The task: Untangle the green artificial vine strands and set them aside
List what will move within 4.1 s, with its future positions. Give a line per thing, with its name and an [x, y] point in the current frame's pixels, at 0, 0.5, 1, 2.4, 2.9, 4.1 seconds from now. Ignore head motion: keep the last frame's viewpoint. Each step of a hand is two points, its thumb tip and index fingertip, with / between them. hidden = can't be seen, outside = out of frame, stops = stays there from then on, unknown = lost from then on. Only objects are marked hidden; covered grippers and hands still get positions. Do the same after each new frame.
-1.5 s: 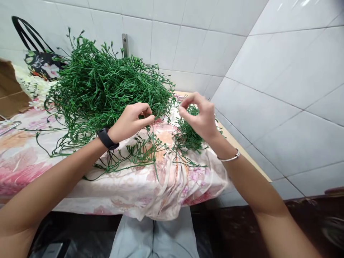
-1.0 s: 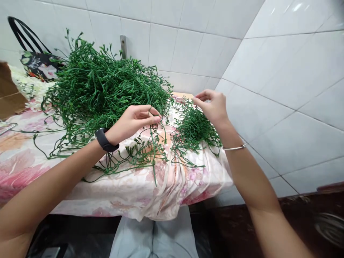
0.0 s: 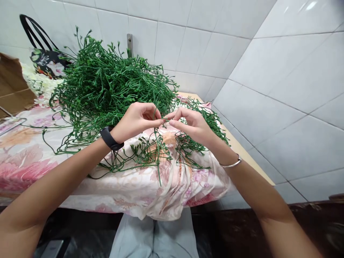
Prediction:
left hand: [166, 123]/[162, 119] [155, 116]/[147, 127] [166, 124]/[169, 116] [164, 126]/[158, 128] [166, 122]/[151, 131] [170, 134]/[166, 95]
right hand: [172, 122]/[175, 124] [188, 109]/[190, 116] [197, 103]/[206, 108] [171, 119]/[175, 124] [171, 116]/[174, 122] [174, 123]/[168, 118]

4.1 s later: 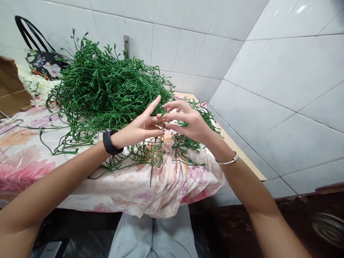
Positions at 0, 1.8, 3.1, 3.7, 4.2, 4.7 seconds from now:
short green vine strand: hidden hidden hidden hidden [170, 123] [221, 93]
left hand: [165, 132]/[161, 95] [162, 118]/[160, 127] [163, 123]/[159, 133] [161, 117]/[164, 123] [164, 122]/[165, 128] [163, 125]/[163, 131]
right hand: [170, 122]/[164, 117] [202, 104]/[206, 104] [210, 101]/[212, 111] [194, 106]/[193, 110] [175, 123]/[175, 127] [210, 100]/[203, 107]

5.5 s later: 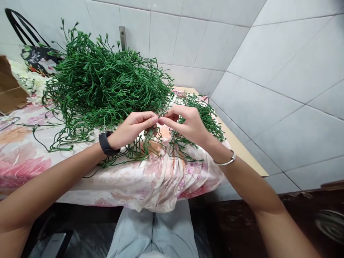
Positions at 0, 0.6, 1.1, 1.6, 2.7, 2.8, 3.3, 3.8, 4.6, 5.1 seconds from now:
tangled green artificial vine sprig: [144, 142] [144, 136] [145, 139] [146, 134] [140, 136] [140, 136] [143, 137] [144, 140] [144, 141] [146, 146]
left hand: [160, 118]/[161, 127] [158, 120]/[157, 121] [159, 124]/[152, 129] [161, 113]/[155, 123] [154, 114]/[152, 121] [155, 115]/[153, 122] [157, 119]/[155, 125] [157, 122]/[150, 130] [156, 122]/[154, 127] [161, 136]/[158, 137]
right hand: [161, 120]/[165, 122] [161, 120]/[162, 119] [168, 118]/[170, 123] [172, 104]/[170, 108] [206, 98]/[206, 102] [201, 101]/[203, 103] [166, 123]/[167, 124] [186, 100]/[186, 109] [172, 116]/[169, 120] [164, 134]/[166, 138]

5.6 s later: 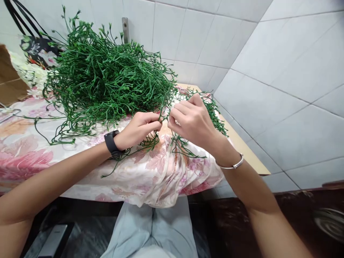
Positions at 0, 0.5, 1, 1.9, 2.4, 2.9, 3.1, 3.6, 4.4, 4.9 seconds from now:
tangled green artificial vine sprig: [149, 138] [152, 132] [152, 131] [143, 129] [146, 128] [143, 127] [143, 129] [142, 140] [145, 145] [151, 142]
short green vine strand: hidden hidden hidden hidden [166, 111] [209, 91] [207, 94] hidden hidden hidden
left hand: [161, 124]/[156, 131] [165, 115]/[159, 126] [166, 117]/[161, 128] [159, 111]/[163, 112] [162, 111]/[166, 115] [157, 105]/[164, 108] [159, 110]/[165, 115] [167, 126]/[166, 132] [163, 121]/[161, 125] [162, 121]/[159, 121]
right hand: [172, 113]/[174, 120] [178, 105]/[175, 112] [189, 97]/[187, 106] [208, 93]/[208, 100] [172, 110]/[174, 116] [210, 92]/[214, 100] [206, 95]/[211, 93] [177, 113]/[175, 116] [190, 104]/[190, 102] [197, 96]/[195, 95]

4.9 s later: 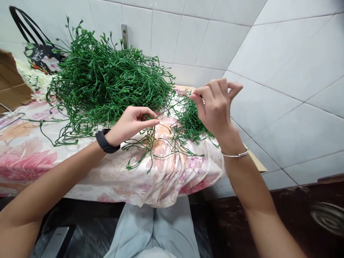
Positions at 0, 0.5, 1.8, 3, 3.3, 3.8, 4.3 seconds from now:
tangled green artificial vine sprig: [150, 142] [156, 136] [221, 73] [199, 64] [188, 60] [148, 115] [159, 117]
left hand: [161, 122]/[158, 121] [161, 123]/[155, 119] [165, 140]/[169, 135] [159, 135]/[168, 127] [148, 84]/[155, 90] [163, 89]/[160, 104] [165, 100]/[160, 113]
right hand: [193, 97]/[192, 96] [209, 86]/[203, 86] [308, 27]/[294, 44] unknown

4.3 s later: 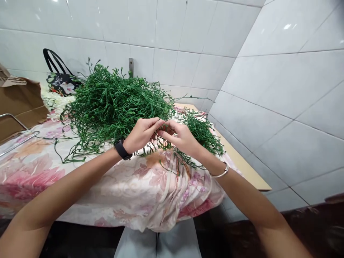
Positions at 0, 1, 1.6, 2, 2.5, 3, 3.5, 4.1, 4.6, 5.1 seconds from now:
tangled green artificial vine sprig: [160, 136] [164, 130] [164, 133] [150, 125] [153, 125] [162, 137] [164, 137] [164, 133] [148, 122] [165, 133]
left hand: [165, 122]/[161, 132] [165, 126]/[154, 135] [168, 129]/[158, 139] [157, 119]/[150, 129] [156, 119]/[148, 129] [162, 130]/[156, 135] [162, 134]/[153, 139] [164, 124]/[154, 135] [150, 112]/[151, 122] [166, 129]/[168, 129]
right hand: [159, 132]/[163, 132] [173, 125]/[176, 132] [170, 119]/[173, 128] [185, 116]/[182, 122] [183, 139]/[175, 128] [170, 127]/[165, 134] [174, 125]/[172, 129] [170, 119]/[168, 119] [177, 122]/[177, 126] [167, 131]/[169, 137]

